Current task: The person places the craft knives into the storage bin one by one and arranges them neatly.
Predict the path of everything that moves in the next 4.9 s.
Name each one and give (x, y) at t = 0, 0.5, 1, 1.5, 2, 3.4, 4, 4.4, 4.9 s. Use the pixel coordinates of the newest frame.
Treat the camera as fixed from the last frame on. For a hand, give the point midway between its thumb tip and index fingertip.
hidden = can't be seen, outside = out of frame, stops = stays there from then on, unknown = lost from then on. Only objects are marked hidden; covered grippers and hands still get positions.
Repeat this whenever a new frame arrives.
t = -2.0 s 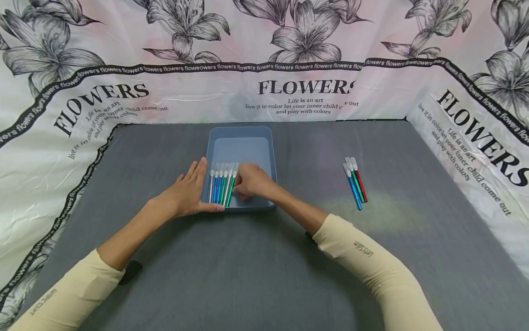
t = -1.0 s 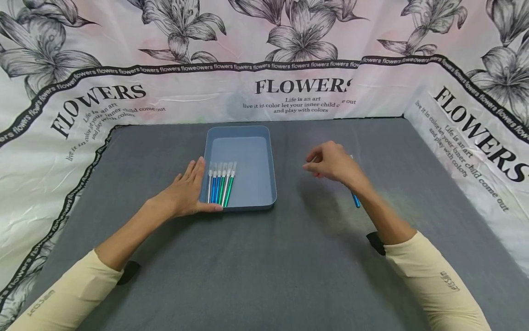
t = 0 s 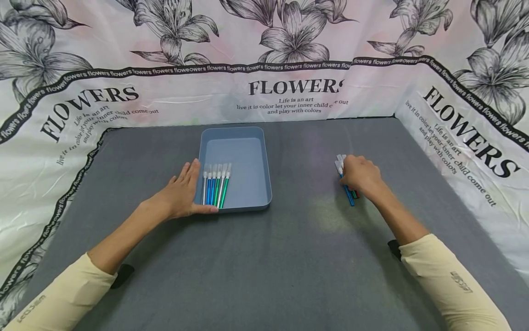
blue craft knife: (345, 185) (345, 185) (338, 179) (304, 173) (259, 185) (224, 190) (227, 188) stops
right hand: (346, 183) (348, 182) (340, 179) (304, 170) (260, 180) (233, 191) (261, 174) (307, 166) (348, 165)

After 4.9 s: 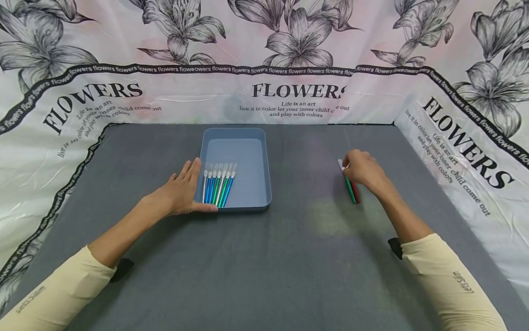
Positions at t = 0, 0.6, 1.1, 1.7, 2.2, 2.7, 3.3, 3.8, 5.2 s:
green craft knife: (348, 183) (348, 181) (346, 182) (321, 174) (279, 177) (253, 183) (243, 187) (232, 188) (234, 187)
right hand: (347, 169) (353, 180) (351, 180) (321, 171) (279, 178) (258, 180) (247, 188) (241, 193) (340, 163)

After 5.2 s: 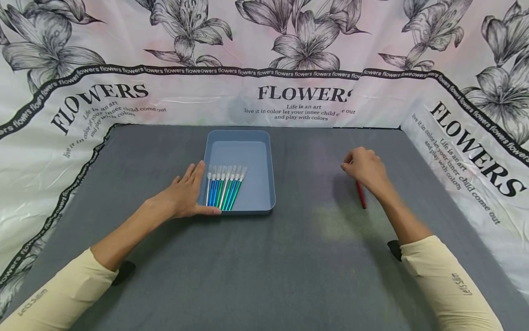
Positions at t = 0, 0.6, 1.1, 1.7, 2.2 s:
red craft knife: (360, 189) (360, 187) (357, 187) (300, 169) (264, 182)
right hand: (346, 166) (363, 182) (360, 183) (303, 167) (269, 178)

